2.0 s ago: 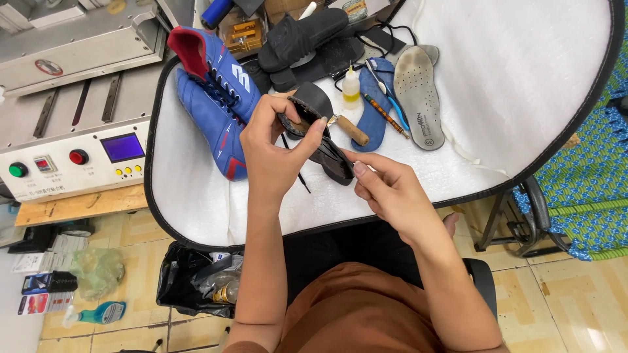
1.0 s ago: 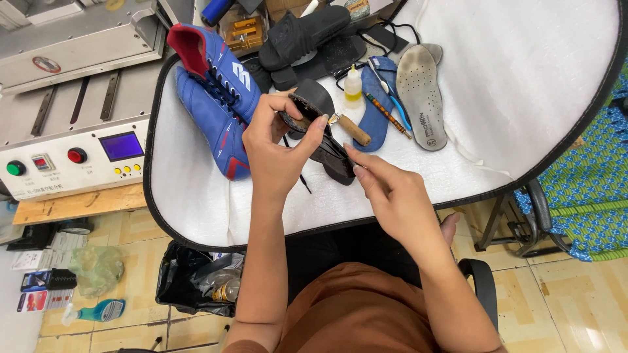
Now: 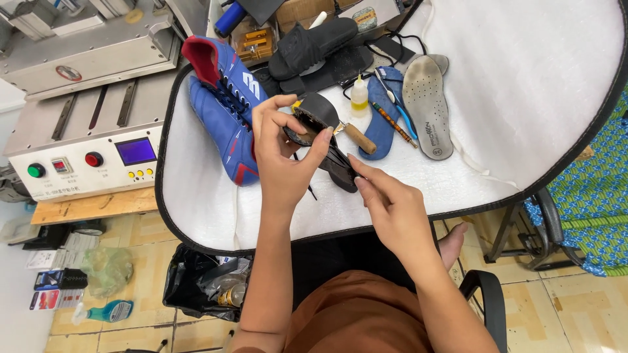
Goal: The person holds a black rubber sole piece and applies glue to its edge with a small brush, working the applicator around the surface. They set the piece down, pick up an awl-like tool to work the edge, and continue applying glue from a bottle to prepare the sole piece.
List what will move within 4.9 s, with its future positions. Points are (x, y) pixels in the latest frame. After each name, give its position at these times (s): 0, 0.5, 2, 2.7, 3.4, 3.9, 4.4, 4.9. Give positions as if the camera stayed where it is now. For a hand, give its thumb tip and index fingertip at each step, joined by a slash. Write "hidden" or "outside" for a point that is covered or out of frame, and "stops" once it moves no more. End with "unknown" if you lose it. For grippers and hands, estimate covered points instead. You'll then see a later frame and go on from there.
black heeled sandal: (324, 142) (323, 146) (345, 152) (340, 177) (330, 140) (331, 149) (329, 153) (324, 149)
wooden-handled narrow blade tool: (347, 168) (348, 176) (380, 197) (391, 185) (371, 176) (383, 181) (381, 188) (359, 173)
left hand: (324, 129)/(293, 135) (326, 136)/(293, 143) (346, 146)/(315, 114) (329, 135)/(367, 128) (335, 142)/(313, 116) (320, 144)/(324, 121) (314, 149)/(327, 124) (317, 147)/(329, 123)
right hand: (360, 182)/(349, 162) (365, 183)/(350, 168) (374, 201)/(365, 192) (350, 196)/(381, 190) (344, 166)/(359, 179) (354, 180)/(372, 184) (379, 195)/(364, 176) (378, 181)/(347, 186)

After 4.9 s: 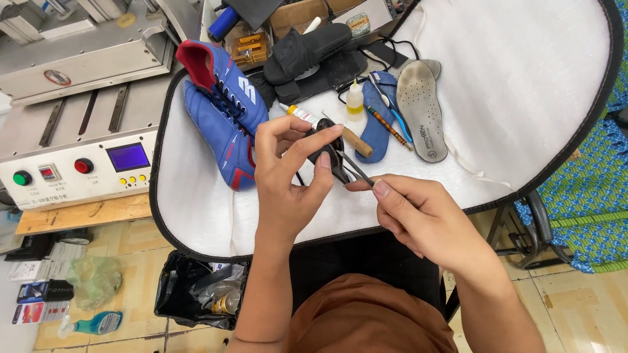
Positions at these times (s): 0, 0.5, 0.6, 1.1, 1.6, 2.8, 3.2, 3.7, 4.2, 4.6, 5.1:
wooden-handled narrow blade tool: (363, 176) (359, 168) (359, 167) (348, 163) (348, 157) (355, 158) (356, 162) (356, 158) (355, 154) (345, 156) (347, 149)
left hand: (323, 150)/(335, 126) (320, 150)/(336, 128) (320, 149)/(336, 126) (314, 145)/(325, 121) (314, 142)/(322, 119) (326, 142)/(332, 117) (328, 142)/(333, 122) (330, 141)/(337, 118) (330, 138)/(335, 114) (320, 137)/(324, 114) (322, 132)/(325, 109)
right hand: (383, 184)/(351, 189) (370, 192)/(365, 186) (371, 194)/(376, 170) (359, 172)/(339, 198) (391, 189)/(372, 156) (397, 180)/(377, 150) (362, 170)/(351, 202) (399, 179)/(383, 157) (365, 178)/(383, 179) (353, 165)/(345, 198) (357, 164)/(355, 188)

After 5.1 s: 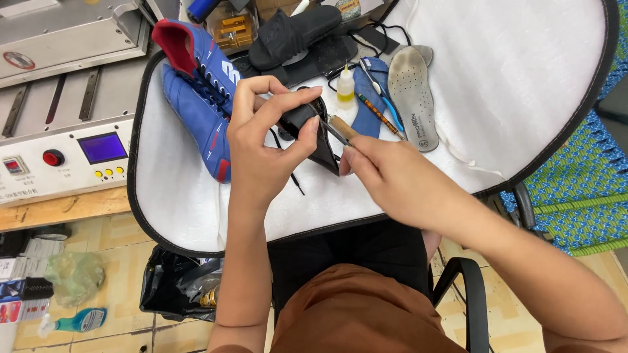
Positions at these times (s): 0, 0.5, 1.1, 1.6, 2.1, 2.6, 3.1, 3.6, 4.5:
black heeled sandal: (314, 132) (326, 135) (330, 131) (324, 134) (313, 139) (314, 138) (313, 130) (317, 130) (325, 126)
wooden-handled narrow blade tool: (339, 135) (346, 137) (348, 136) (341, 138) (338, 159) (339, 157) (330, 139) (335, 136) (340, 133)
left hand: (312, 117)/(316, 91) (324, 117)/(326, 92) (324, 117)/(328, 93) (317, 113)/(313, 105) (312, 116)/(302, 122) (321, 114)/(302, 117) (319, 103)/(307, 104) (321, 103)/(307, 99) (337, 98)/(315, 97)
right hand: (349, 151)/(347, 177) (388, 153)/(381, 168) (388, 159)/(382, 164) (374, 161)/(373, 155) (353, 170)/(329, 142) (356, 159)/(323, 153) (377, 166)/(342, 124) (348, 147)/(368, 179) (373, 163)/(356, 128)

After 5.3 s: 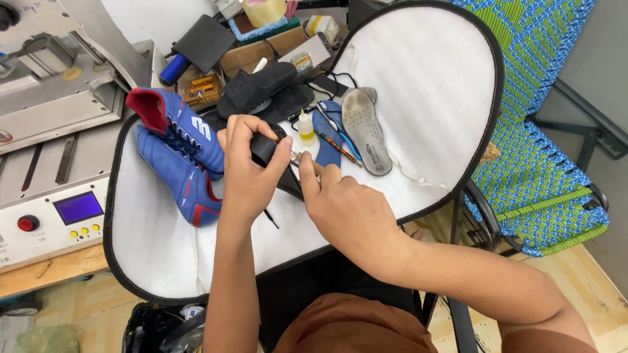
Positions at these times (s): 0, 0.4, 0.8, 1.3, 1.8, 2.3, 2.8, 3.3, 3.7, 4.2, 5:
right hand: (329, 185)/(311, 159) (313, 171)/(294, 193) (323, 189)/(309, 163) (319, 186)/(312, 180) (316, 170)/(301, 178) (311, 186)/(314, 189) (309, 176)/(300, 196) (325, 189)/(323, 175) (310, 172)/(295, 192) (305, 187)/(305, 188) (318, 181)/(308, 188)

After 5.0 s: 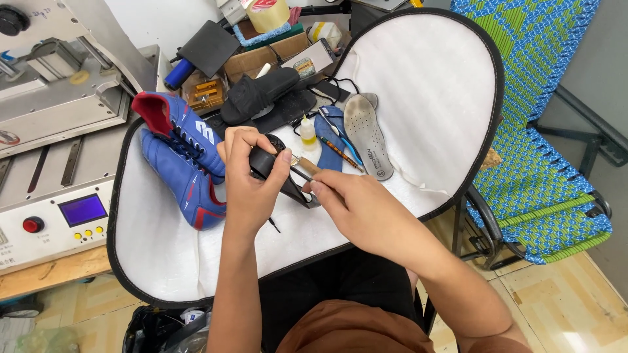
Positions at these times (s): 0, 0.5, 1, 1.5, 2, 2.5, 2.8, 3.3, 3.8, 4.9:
black heeled sandal: (283, 175) (280, 179) (278, 190) (269, 200) (262, 213) (266, 218) (265, 217) (267, 218) stops
wooden-handled narrow blade tool: (303, 176) (335, 242) (345, 135) (318, 121) (359, 248) (353, 268) (347, 264) (345, 263) (349, 260) (348, 252)
small plastic glue bottle: (307, 131) (307, 131) (307, 131) (303, 134) (322, 241) (306, 268) (301, 268) (301, 267) (307, 266) (311, 261)
left hand: (290, 148)/(269, 153) (275, 154)/(261, 155) (264, 170)/(260, 171) (256, 187)/(259, 188) (239, 221)/(247, 218) (245, 235)/(254, 234) (243, 235)/(254, 233) (250, 234)/(258, 232) (252, 231)/(261, 232) (257, 229)/(265, 229)
right hand: (318, 185)/(308, 192) (338, 251)/(336, 267) (317, 146)/(329, 117) (305, 139)/(313, 123) (333, 259)/(329, 232) (319, 274)/(307, 256) (314, 273)/(303, 255) (312, 271)/(300, 252) (314, 266)/(304, 253) (316, 263)/(309, 250)

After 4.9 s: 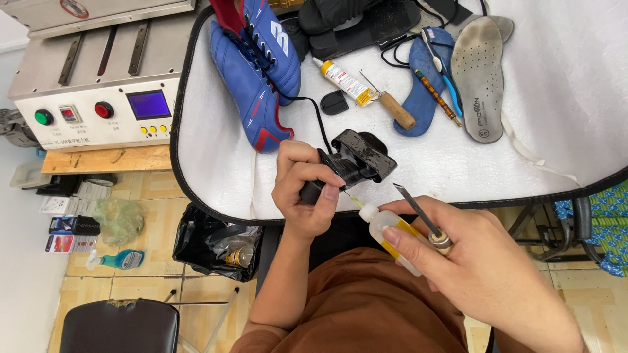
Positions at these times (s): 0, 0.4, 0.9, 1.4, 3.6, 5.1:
black heeled sandal: (349, 165) (349, 164) (367, 156) (382, 149) (404, 144) (344, 141)
wooden-handled narrow blade tool: (436, 233) (443, 240) (471, 65) (429, 60) hidden hidden
small plastic glue bottle: (394, 238) (398, 239) (431, 58) (398, 68) stops
left hand: (331, 179)/(339, 181) (330, 177)/(336, 177) (363, 146)/(371, 146) (387, 130)/(391, 132) (407, 151)/(390, 146) (360, 120)/(338, 136)
right hand: (392, 235)/(382, 215) (397, 240)/(387, 215) (425, 70)/(448, 45) (400, 76)/(417, 45) (493, 244)/(474, 195) (385, 205)/(379, 161)

